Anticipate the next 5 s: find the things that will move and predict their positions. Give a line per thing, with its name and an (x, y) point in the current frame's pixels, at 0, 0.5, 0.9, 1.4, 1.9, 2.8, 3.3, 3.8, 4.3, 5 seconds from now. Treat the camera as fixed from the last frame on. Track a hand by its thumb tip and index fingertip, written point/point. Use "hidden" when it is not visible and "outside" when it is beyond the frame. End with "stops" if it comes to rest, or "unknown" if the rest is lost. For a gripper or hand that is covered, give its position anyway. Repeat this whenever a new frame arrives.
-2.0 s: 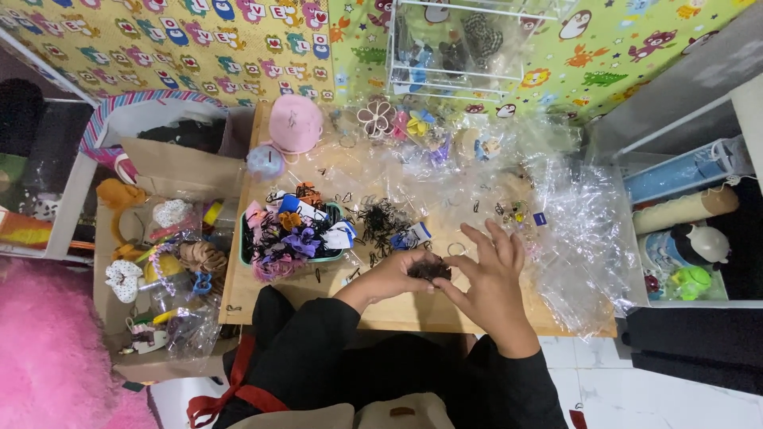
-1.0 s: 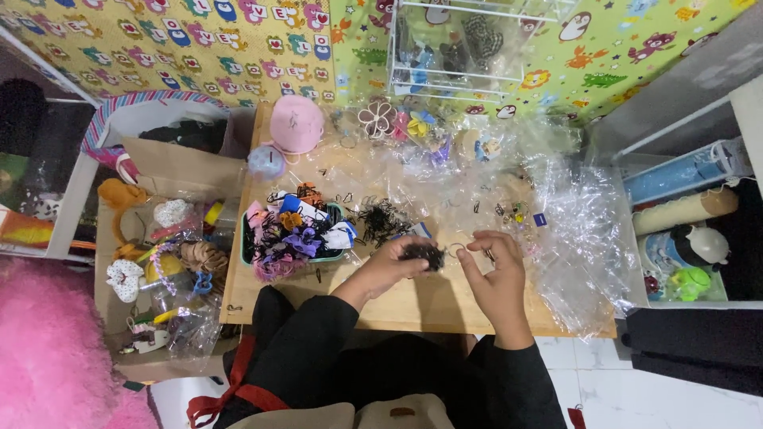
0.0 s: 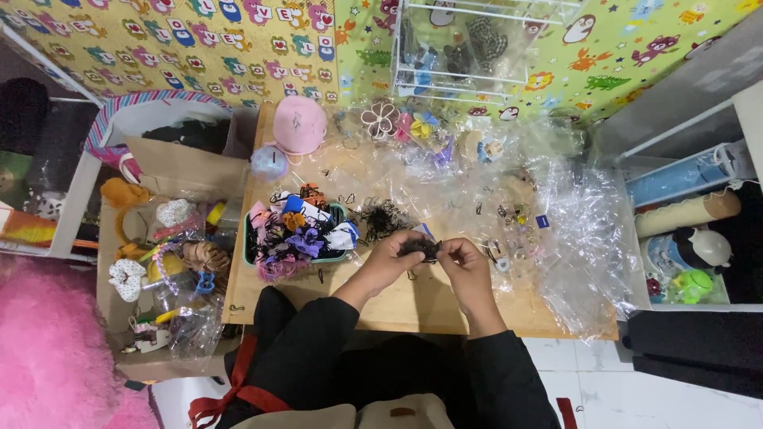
small clear bag of black hair elastics: (420, 249) (419, 247) (427, 252) (426, 256) (424, 258) (437, 272) (436, 275) (436, 272) (433, 264) (430, 257)
left hand: (422, 254)/(425, 235) (420, 252)/(421, 233) (423, 250)/(429, 234) (421, 239)/(429, 236) (419, 239)/(425, 233) (425, 254)/(431, 251) (420, 253)/(429, 257) (411, 250)/(428, 253) (426, 257)/(429, 244) (422, 249)/(425, 239)
right hand: (439, 253)/(443, 250) (438, 258)/(442, 252) (447, 244)/(444, 239) (441, 246)/(439, 245) (443, 246)/(445, 237) (461, 266)/(461, 259) (463, 274)/(458, 270) (466, 273)/(453, 272) (463, 274)/(446, 270) (444, 260)/(447, 251)

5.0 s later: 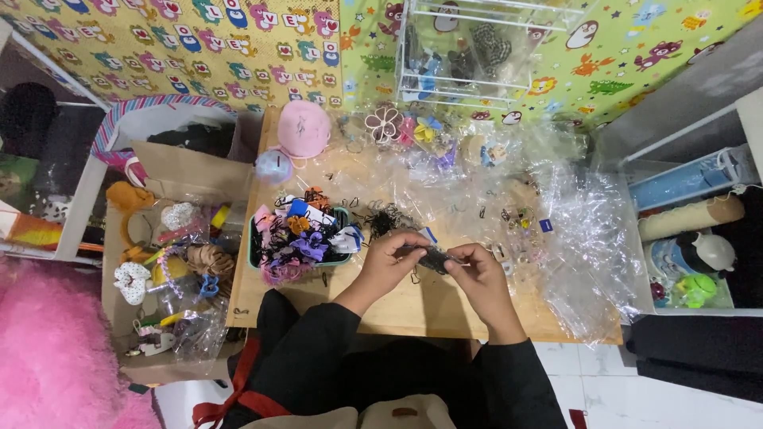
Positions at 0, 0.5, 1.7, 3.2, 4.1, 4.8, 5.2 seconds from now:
small clear bag of black hair elastics: (433, 259) (428, 254) (429, 253) (430, 253) (426, 255) (414, 229) (383, 173)
left hand: (424, 251)/(427, 241) (424, 252)/(421, 228) (420, 242)/(428, 239) (423, 243)/(422, 234) (413, 241)/(414, 249) (375, 209)/(377, 201) (369, 203)/(370, 193)
right hand: (447, 262)/(450, 253) (442, 254)/(445, 253) (442, 242)/(442, 242) (448, 244)/(447, 242) (442, 246)/(440, 246) (436, 232)/(429, 230) (403, 181)/(400, 175)

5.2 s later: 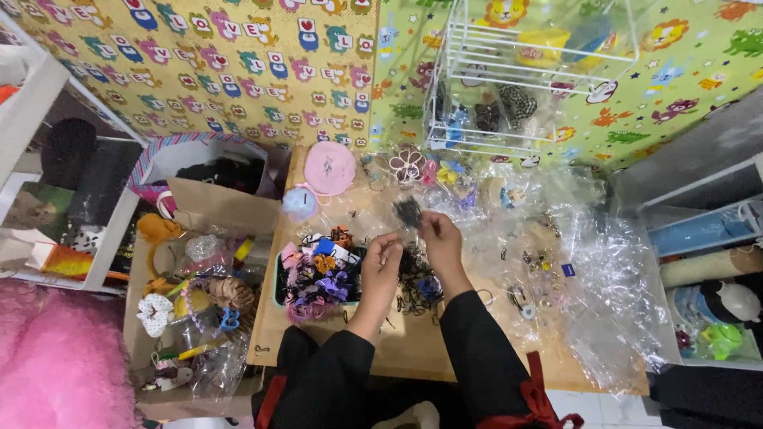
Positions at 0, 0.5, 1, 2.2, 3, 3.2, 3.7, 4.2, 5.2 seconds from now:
small clear bag of black hair elastics: (408, 213) (394, 201) stops
clear plastic bag: hidden hidden (444, 246) (447, 278) (451, 279) (440, 266) (449, 269) (472, 289) (453, 325)
left hand: (398, 245)/(397, 234) (412, 251)/(413, 240) (428, 259)/(427, 248) (440, 280)/(445, 282) (447, 286)/(449, 284) (432, 270)/(433, 268) (441, 280)/(442, 275) (458, 300)/(460, 297) (458, 291)/(461, 300)
right hand: (427, 221)/(423, 214) (467, 256)/(471, 251) (460, 239)/(460, 236) (479, 294)/(475, 303) (465, 292)/(464, 282) (482, 297)/(479, 292) (476, 309)/(483, 293) (482, 299)/(483, 295) (471, 308)/(470, 309)

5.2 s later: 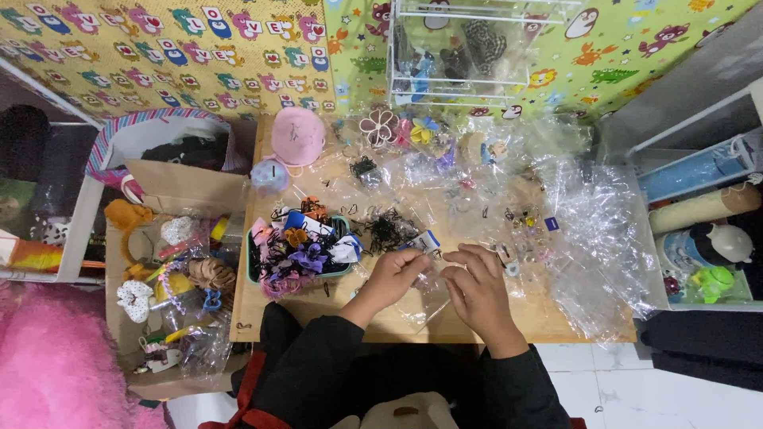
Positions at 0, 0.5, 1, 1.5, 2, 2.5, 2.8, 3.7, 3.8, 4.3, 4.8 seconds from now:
clear plastic bag: (427, 292) (423, 260) (418, 261) (416, 264) (426, 285) (443, 303) (435, 312) (435, 287) (431, 285) (421, 279) (401, 295)
left hand: (432, 257)/(436, 266) (398, 237)/(405, 245) (410, 247)/(404, 244) (398, 242)/(398, 238) (395, 241)/(401, 242) (421, 300)/(429, 280) (428, 292)/(426, 295) (420, 271)/(425, 271) (418, 269)/(426, 270) (421, 324)/(430, 259) (403, 312)/(413, 270)
right hand: (445, 274)/(443, 275) (458, 282)/(460, 284) (426, 274)/(435, 272) (430, 267)/(430, 281) (475, 286)/(484, 290) (465, 300)/(470, 290) (464, 286)/(465, 268) (451, 280)/(444, 276) (449, 286)/(438, 278) (437, 275)/(417, 270) (406, 286)/(384, 285)

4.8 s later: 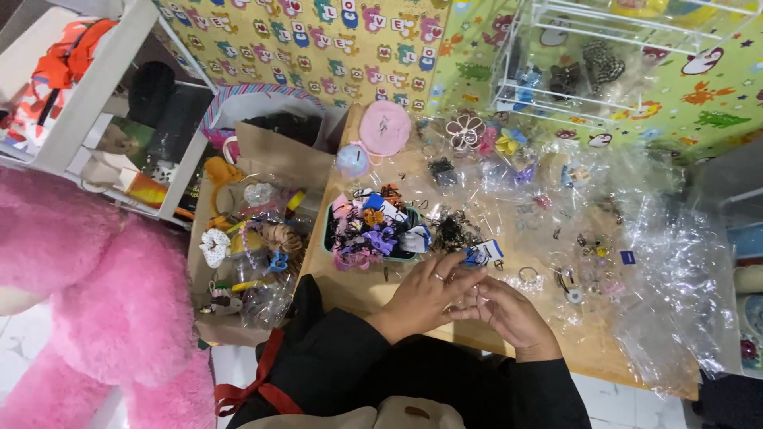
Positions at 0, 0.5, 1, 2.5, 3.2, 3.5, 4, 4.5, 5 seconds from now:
clear plastic bag: (469, 292) (408, 239) (363, 215) (370, 215) (391, 220) (404, 218) (426, 223) (468, 233) (492, 252)
purple flower hair claw: (380, 240) (380, 240) (380, 240) (424, 226) (470, 237) (471, 253) (500, 242) (535, 255) (556, 262)
left hand: (462, 311)/(486, 271) (404, 263)/(417, 213) (364, 237)/(342, 185) (368, 237)/(348, 186) (387, 243)/(374, 187) (399, 242)/(391, 188) (420, 242)/(415, 187) (453, 248)/(455, 195) (469, 275)/(498, 232)
right hand: (478, 284)/(453, 279) (496, 255)/(494, 237) (391, 264)/(401, 254) (441, 229)/(442, 234) (474, 239)/(474, 235) (477, 256)/(473, 251) (512, 257)/(518, 244) (540, 269)/(554, 254) (568, 276)/(575, 272)

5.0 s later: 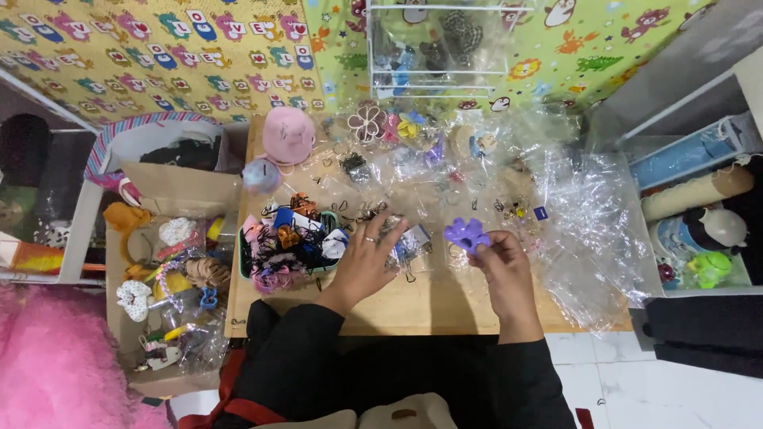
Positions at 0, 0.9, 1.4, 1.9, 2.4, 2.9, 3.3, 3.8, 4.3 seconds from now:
clear plastic bag: (408, 238) (412, 247) (420, 254) (413, 254) stops
purple flower hair claw: (466, 235) (431, 252) (427, 247) (420, 242) (422, 251) (423, 250) (416, 260) (409, 260) (403, 257)
left hand: (394, 265)/(405, 218) (404, 273)/(418, 229) (425, 282)/(415, 226) (406, 250)/(403, 239) (411, 254)/(410, 234) (414, 259)/(415, 236) (419, 270)/(423, 249) (421, 266)/(425, 246) (420, 260)/(423, 241)
right hand: (480, 245)/(487, 240) (442, 266)/(446, 252) (439, 261)/(442, 246) (430, 262)/(437, 246) (429, 269)/(436, 241) (438, 265)/(437, 242) (435, 265)/(435, 251) (431, 275)/(426, 266) (444, 273)/(427, 262)

